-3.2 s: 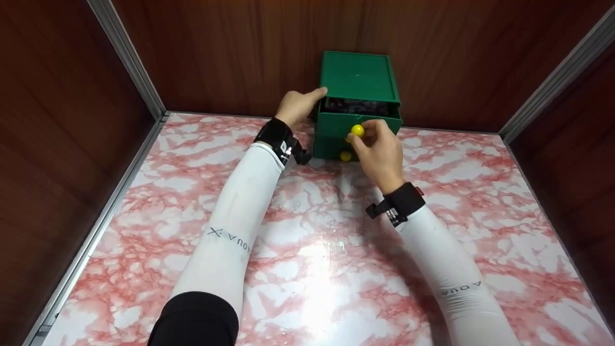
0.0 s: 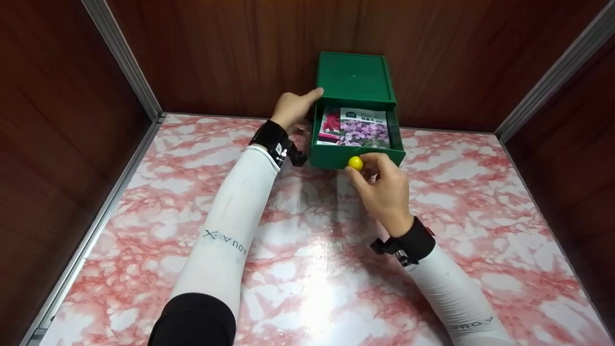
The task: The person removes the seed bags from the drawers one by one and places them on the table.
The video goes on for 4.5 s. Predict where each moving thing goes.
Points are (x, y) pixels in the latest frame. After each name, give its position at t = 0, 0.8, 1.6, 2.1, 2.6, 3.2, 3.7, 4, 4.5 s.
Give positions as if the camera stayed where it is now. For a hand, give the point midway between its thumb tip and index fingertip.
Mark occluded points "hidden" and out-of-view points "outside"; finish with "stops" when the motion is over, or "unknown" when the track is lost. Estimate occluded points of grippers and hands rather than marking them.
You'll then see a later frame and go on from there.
left hand: (319, 94) (318, 91) (320, 94) (319, 92) (320, 94) (320, 94) (313, 93) (307, 82) (321, 71)
right hand: (360, 161) (359, 161) (359, 165) (358, 168) (358, 170) (358, 171) (358, 172) (370, 164) (384, 125)

